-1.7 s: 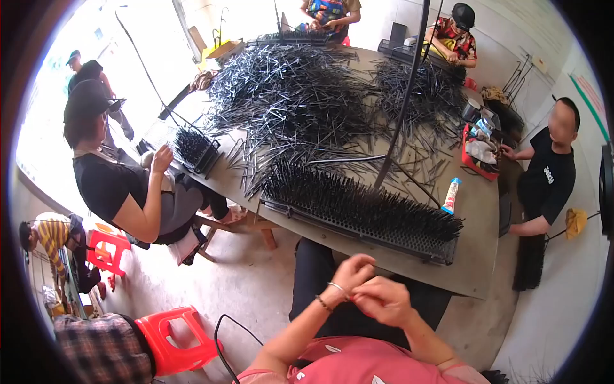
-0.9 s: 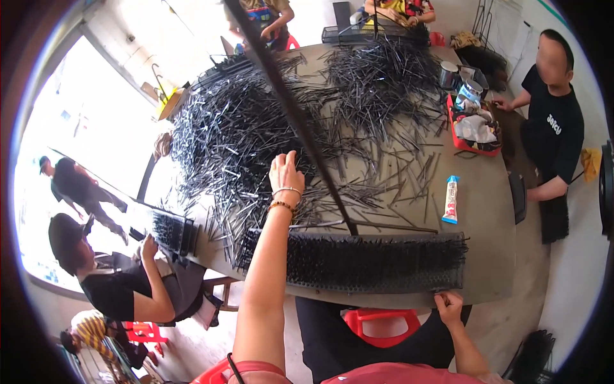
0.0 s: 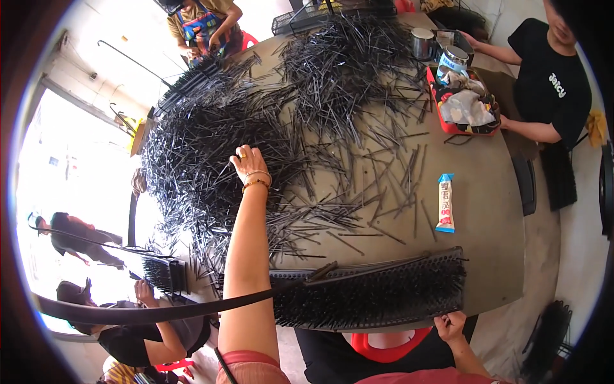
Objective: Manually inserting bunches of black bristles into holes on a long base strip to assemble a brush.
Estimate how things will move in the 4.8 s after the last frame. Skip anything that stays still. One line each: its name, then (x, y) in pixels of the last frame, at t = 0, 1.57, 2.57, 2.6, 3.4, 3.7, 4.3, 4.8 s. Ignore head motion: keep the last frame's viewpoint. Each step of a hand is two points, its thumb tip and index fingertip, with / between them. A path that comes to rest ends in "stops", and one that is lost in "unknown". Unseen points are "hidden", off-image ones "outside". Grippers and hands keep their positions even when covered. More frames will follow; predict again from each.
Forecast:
bundle of black bristles: hidden hidden hidden hidden hidden (341, 208) (329, 200) (289, 166)
left hand: (256, 162)/(253, 155) (307, 218)/(277, 182) (294, 216)/(295, 191) (295, 215)/(295, 192) (331, 236)/(331, 187) (336, 234)/(327, 199) (324, 213)/(320, 196) (303, 166)/(300, 161)

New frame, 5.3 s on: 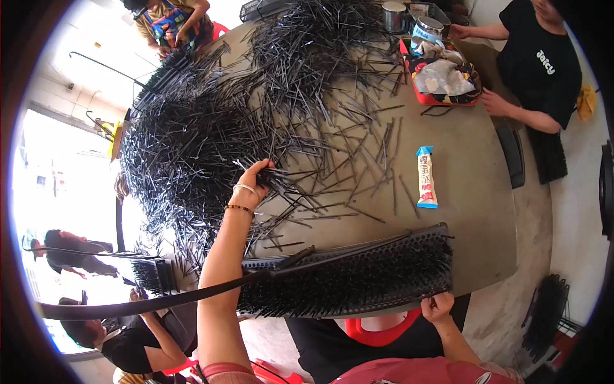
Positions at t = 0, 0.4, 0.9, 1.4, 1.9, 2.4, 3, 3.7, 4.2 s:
bundle of black bristles: (267, 177) (255, 153) (263, 175) (264, 151) (252, 172) (245, 152) (261, 155) (263, 158) (278, 164)
left hand: (265, 159)/(266, 160) (266, 145)/(265, 145) (256, 150)/(256, 160) (279, 151)/(269, 143) (243, 149)/(244, 155) (259, 142)/(249, 144) (277, 150)/(269, 148) (275, 156)/(266, 155) (285, 157)/(280, 154)
right hand: (427, 294)/(431, 301) (429, 294)/(432, 301) (429, 294)/(431, 299) (428, 297)/(428, 290) (428, 296)/(426, 290) (426, 293)/(427, 290) stops

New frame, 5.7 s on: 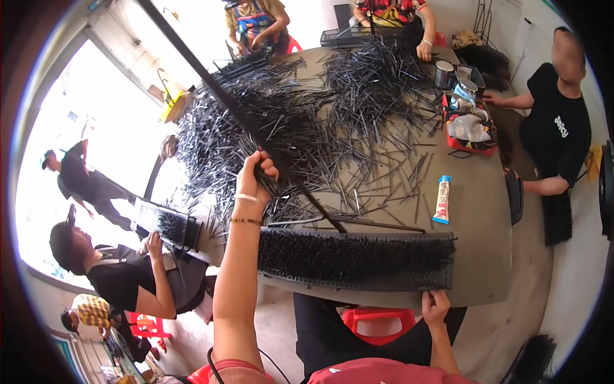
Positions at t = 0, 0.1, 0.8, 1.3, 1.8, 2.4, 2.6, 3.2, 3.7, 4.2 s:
bundle of black bristles: (262, 171) (252, 195) (368, 316) (382, 324) (382, 319) (380, 317) (383, 321) (379, 322) (385, 330) (384, 324)
small pinch of black bristles: hidden hidden hidden hidden hidden hidden hidden hidden (394, 313) (425, 277)
left hand: (257, 152)/(259, 152) (251, 181)/(255, 177) (372, 317)/(376, 310) (389, 328)/(391, 316) (388, 324)/(393, 311) (387, 318)/(392, 314) (384, 311)/(394, 312) (386, 313)/(388, 312) (392, 339)/(398, 329) (391, 329)/(398, 318)
right hand: (428, 293)/(430, 291) (427, 294)/(428, 293) (408, 310)/(401, 296) (401, 299)/(396, 298) (407, 297)/(404, 300) (433, 286)/(427, 285) (409, 319)/(412, 312) (396, 347)/(383, 339) (400, 296)/(393, 298) (427, 269)/(429, 262)

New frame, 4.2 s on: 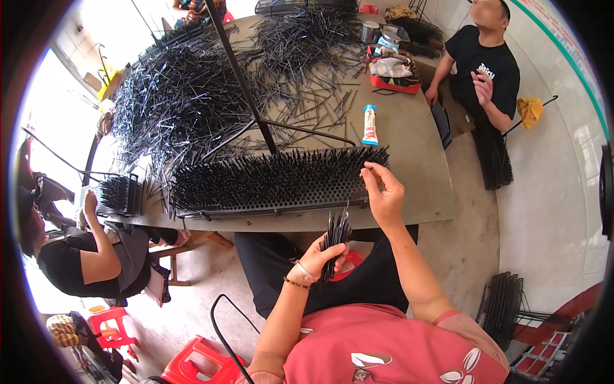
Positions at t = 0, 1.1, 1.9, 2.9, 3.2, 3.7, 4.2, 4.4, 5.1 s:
small pinch of black bristles: (366, 180) (345, 178) (340, 177) hidden hidden hidden hidden hidden hidden
small pinch of black bristles: hidden hidden hidden (347, 209) (360, 196) (341, 246) hidden hidden hidden
small pinch of black bristles: hidden hidden hidden hidden hidden hidden (347, 229) (356, 213) (358, 174)
left hand: (344, 247)/(349, 236) (346, 248)/(346, 239) (344, 248)/(346, 240) (350, 251)/(351, 240) (348, 248)/(349, 239) (336, 233)/(341, 237) (343, 240)/(348, 242) stops
right hand: (365, 172)/(366, 165) (344, 173)/(346, 168) (340, 181)/(341, 171) (349, 203)/(346, 205) (366, 184)/(362, 188) (352, 254)/(347, 244) (352, 218)/(347, 223) (366, 195)/(360, 196) (361, 167)/(360, 162)

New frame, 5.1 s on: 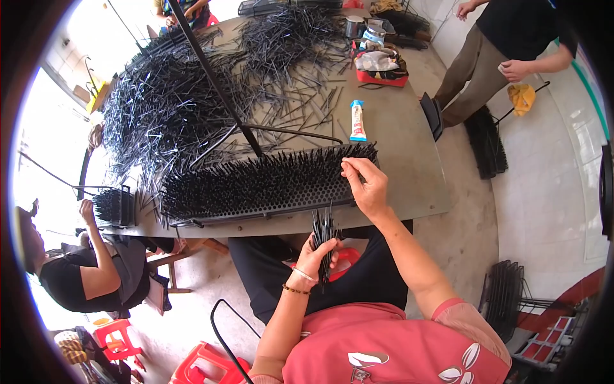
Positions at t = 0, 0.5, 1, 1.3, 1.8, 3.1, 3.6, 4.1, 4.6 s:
small pinch of black bristles: hidden hidden hidden hidden (339, 236) (346, 172) (346, 172) (340, 177) (337, 178)
right hand: (348, 166)/(347, 160) (336, 174)/(338, 167) (362, 176)/(360, 176) (344, 262)/(344, 255) (342, 232)/(342, 235) (350, 173)/(348, 166) (348, 172)/(350, 166) (343, 179)/(341, 169) (343, 183)/(339, 172)

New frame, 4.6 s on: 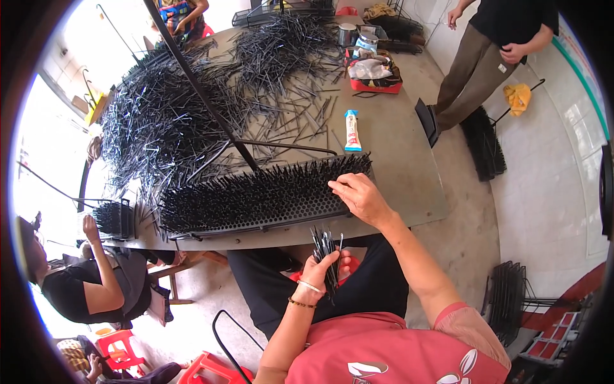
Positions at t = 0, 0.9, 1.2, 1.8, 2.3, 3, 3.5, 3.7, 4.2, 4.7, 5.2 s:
small pinch of black bristles: hidden hidden hidden hidden hidden hidden hidden hidden (370, 214) (356, 178) (356, 183)
left hand: (336, 253)/(339, 250) (338, 245)/(339, 241) (347, 249)/(349, 245) (344, 249)/(344, 247) (336, 246)/(335, 241) (340, 249)/(341, 245) (351, 253)/(351, 248) (349, 256)/(350, 249) (345, 249)/(345, 247) (348, 249)/(350, 246) unknown
right hand: (338, 195)/(333, 183) (362, 195)/(360, 189) (355, 176)/(360, 164) (346, 191)/(348, 185) (342, 188)/(342, 182) (341, 228)/(340, 225) (347, 243)/(347, 243) (347, 245)/(346, 248) (383, 198)/(379, 197) (359, 174)/(360, 170) (358, 180)/(361, 176)

